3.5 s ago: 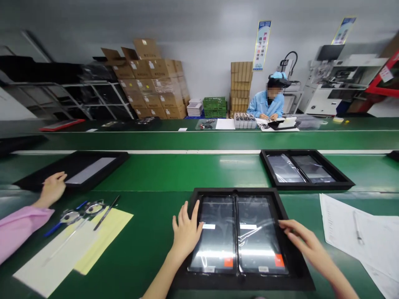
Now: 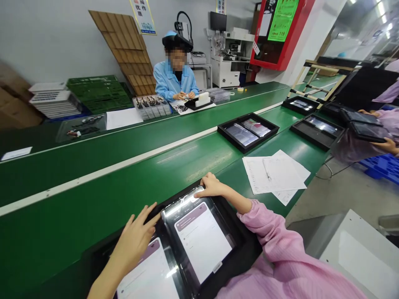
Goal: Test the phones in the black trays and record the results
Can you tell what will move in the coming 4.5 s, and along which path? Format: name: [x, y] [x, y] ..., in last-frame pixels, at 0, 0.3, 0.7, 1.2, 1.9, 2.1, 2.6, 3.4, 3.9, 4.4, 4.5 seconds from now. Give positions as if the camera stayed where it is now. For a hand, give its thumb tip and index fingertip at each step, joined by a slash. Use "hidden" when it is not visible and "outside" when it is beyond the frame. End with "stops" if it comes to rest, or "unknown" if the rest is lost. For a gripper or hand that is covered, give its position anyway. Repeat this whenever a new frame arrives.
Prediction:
left hand: [155, 225]/[162, 217] [147, 225]/[154, 219] [146, 228]/[157, 218] [149, 226]/[160, 215] [147, 231]/[158, 211] [153, 234]/[156, 210] [164, 269]/[165, 220] [159, 230]/[169, 229] [154, 232]/[166, 229] [164, 211]/[172, 204] [195, 204]/[196, 195]
right hand: [194, 198]/[200, 187] [194, 197]/[201, 188] [199, 198]/[202, 190] [213, 196]/[206, 191] [211, 222]/[206, 228] [212, 219]/[207, 225] [219, 204]/[214, 201] [225, 202]/[212, 196] [222, 202]/[210, 196] [263, 173]/[258, 170] [271, 165]/[268, 163]

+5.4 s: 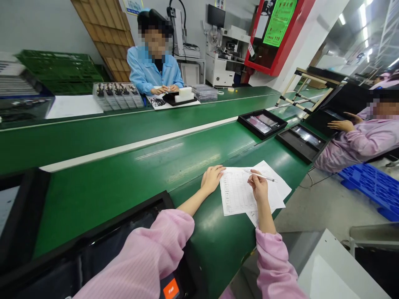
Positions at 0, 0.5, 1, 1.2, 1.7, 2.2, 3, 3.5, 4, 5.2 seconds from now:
silver-white pen: [261, 175] [245, 177] [243, 176] [242, 175] [241, 176] [240, 176] [241, 176] [242, 176] [241, 176] [274, 176]
left hand: [220, 172]/[225, 169] [224, 177]/[225, 174] stops
right hand: [252, 174]/[249, 172] [230, 174]/[232, 177] [228, 177]/[236, 182] [228, 177]/[235, 183] [228, 178]/[235, 183] [228, 178]/[235, 183] [229, 178]/[236, 182] [230, 178]/[236, 182] [230, 178]/[237, 181] [258, 172]/[263, 179]

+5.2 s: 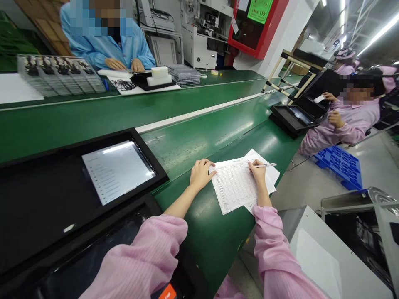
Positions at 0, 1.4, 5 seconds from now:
silver-white pen: [263, 165] hidden [242, 174]
right hand: [248, 163]/[253, 168] [239, 173]/[231, 165] outside/[115, 220]

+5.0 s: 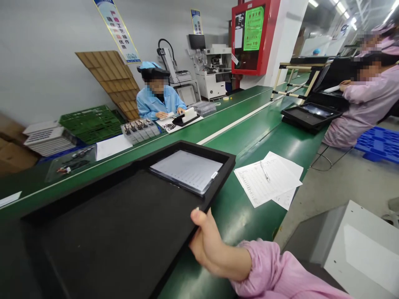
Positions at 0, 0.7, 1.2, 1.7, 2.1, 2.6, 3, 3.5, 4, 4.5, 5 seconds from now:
black tray with one tablet: [134, 212] [151, 267] outside outside stops
right hand: [192, 213]/[193, 193] outside [207, 257]/[201, 233] [193, 262]/[197, 263] [194, 268]/[192, 273] [194, 251]/[188, 255] [192, 285]/[187, 261] [186, 226]/[187, 224] [193, 209]/[193, 215] [192, 208]/[198, 206] [188, 206]/[194, 206]

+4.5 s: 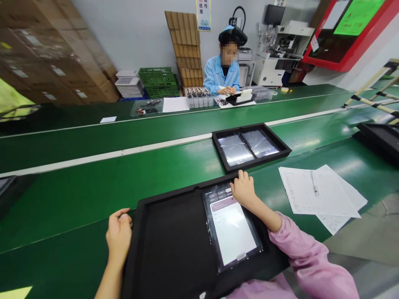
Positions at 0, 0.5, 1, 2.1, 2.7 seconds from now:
left hand: [125, 215]/[127, 211] [167, 232]/[178, 216] [196, 235]/[196, 209] [196, 224]/[196, 203] [204, 228]/[202, 204]
right hand: [232, 182]/[235, 183] [230, 179]/[233, 181] [229, 177]/[235, 178] [234, 185]/[236, 182] [255, 213]/[241, 201]

